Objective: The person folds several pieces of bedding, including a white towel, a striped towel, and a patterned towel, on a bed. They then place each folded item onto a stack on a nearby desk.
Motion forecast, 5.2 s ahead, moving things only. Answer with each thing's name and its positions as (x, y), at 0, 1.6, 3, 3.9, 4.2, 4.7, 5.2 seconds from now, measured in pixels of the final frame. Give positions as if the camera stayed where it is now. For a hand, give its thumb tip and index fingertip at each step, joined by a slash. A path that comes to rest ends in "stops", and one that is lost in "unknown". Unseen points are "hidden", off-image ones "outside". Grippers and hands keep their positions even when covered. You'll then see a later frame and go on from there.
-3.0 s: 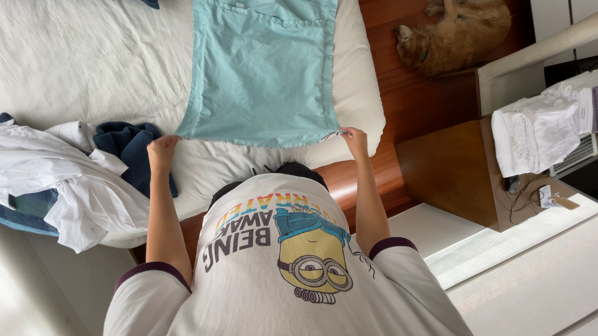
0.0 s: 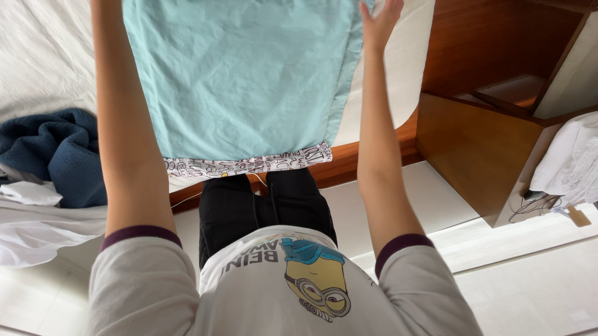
beach-print pillowcase with teal back: (245, 84) (245, 84) (217, 118) (219, 101) (226, 100) (227, 108) (255, 91)
right hand: (358, 11)/outside (342, 45)/(363, 27) (340, 57)/(339, 44) (321, 118)/(333, 119) (308, 135)/(316, 135) (266, 141)/(266, 132) (394, 83)/(382, 66)

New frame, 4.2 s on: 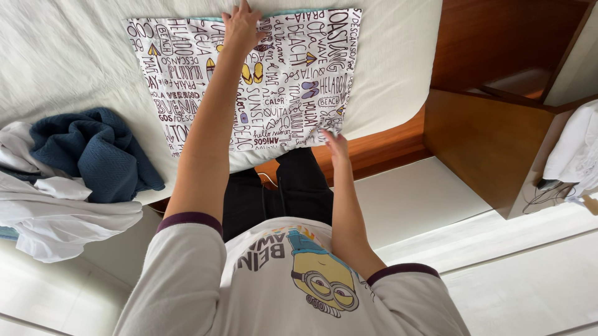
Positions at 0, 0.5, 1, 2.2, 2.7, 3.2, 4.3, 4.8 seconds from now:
beach-print pillowcase with teal back: (254, 82) (255, 83) (303, 13) (270, 100) (273, 93) (273, 96) (289, 77) (263, 94)
left hand: (265, 33)/(260, 16) (261, 34)/(251, 26) unknown
right hand: (322, 126)/(329, 127) (282, 133)/(281, 125) (417, 60)/(402, 47) (316, 132)/(322, 128) (334, 80)/(340, 78) (317, 108)/(323, 109) (347, 99)/(347, 95) (302, 108)/(306, 103)

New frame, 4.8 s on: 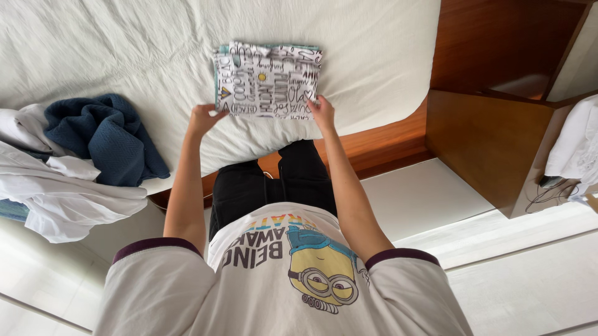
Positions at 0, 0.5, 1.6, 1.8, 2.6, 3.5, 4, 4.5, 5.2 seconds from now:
beach-print pillowcase with teal back: (268, 81) (267, 79) (267, 86) (260, 103) outside outside outside outside (565, 261)
left hand: (230, 110)/(223, 103) (224, 70)/(225, 67) (256, 87)/(242, 34) (255, 109)/(264, 72) outside outside outside outside/(450, 319) (531, 242)/(536, 223)
right hand: (306, 96)/(310, 92) (311, 69)/(315, 62) (280, 91)/(286, 82) (273, 130)/(275, 119) (293, 315)/(296, 289) outside outside outside/(450, 328) (511, 303)/(530, 291)

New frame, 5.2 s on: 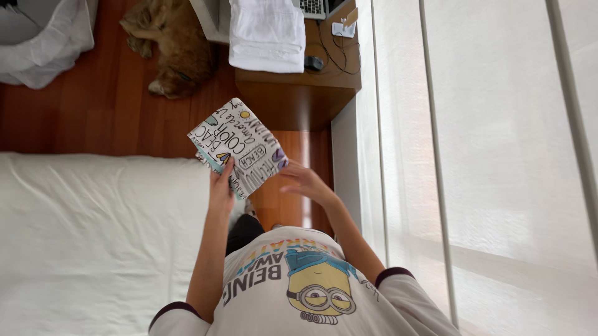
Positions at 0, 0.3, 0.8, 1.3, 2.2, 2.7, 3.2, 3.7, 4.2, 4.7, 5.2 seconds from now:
beach-print pillowcase with teal back: (238, 147) (254, 145) (244, 66) outside outside outside stops
left hand: (232, 163)/(229, 152) (236, 142)/(229, 125) (221, 71)/(216, 67) outside outside outside (179, 24)/(178, 21) (174, 108)/(171, 100) (289, 248)/(279, 250) (347, 327)/(340, 327) outside
right hand: (282, 187)/(279, 166) (271, 137)/(268, 134) (249, 52)/(262, 33) outside outside outside outside outside (206, 101)/(189, 104) (247, 223)/(235, 234) (188, 325)/(174, 333)

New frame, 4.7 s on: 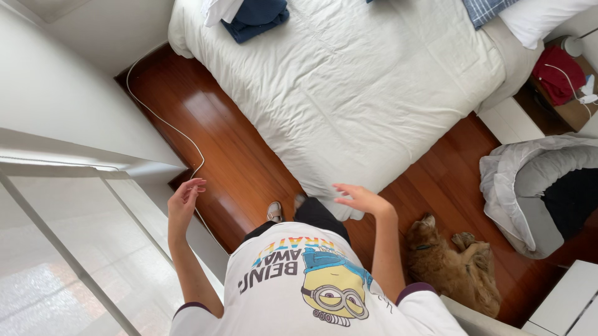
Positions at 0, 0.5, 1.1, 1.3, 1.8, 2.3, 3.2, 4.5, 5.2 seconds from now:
crumpled white garment: (222, 9) (222, 9) (222, 9) (222, 9) outside outside (299, 200) (350, 277) outside
left hand: (196, 185)/(201, 179) (167, 108)/(172, 103) (182, 8)/outside outside outside outside (312, 26)/(324, 27) (342, 268)/(353, 272) (462, 257)/(460, 261)
right hand: (337, 199)/(334, 183) (318, 105)/(319, 94) (289, 13)/(292, 8) outside outside outside (310, 153)/(306, 173) (319, 262)/(345, 320) outside

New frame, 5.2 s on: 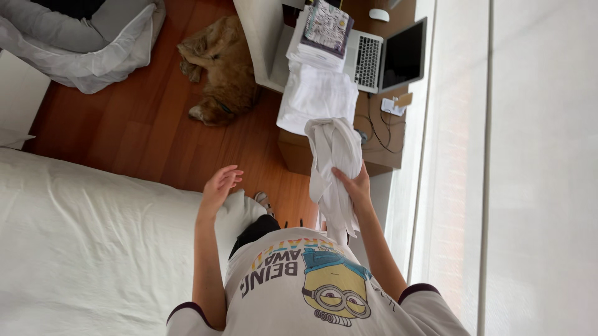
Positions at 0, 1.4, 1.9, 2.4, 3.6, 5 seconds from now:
crumpled white garment: (335, 173) outside outside outside hidden hidden
left hand: (235, 173)/(238, 165) outside outside outside (54, 72)/(54, 84) (311, 226)/(308, 234)
right hand: (331, 170)/(347, 154) outside outside outside outside (158, 268)/(168, 276)

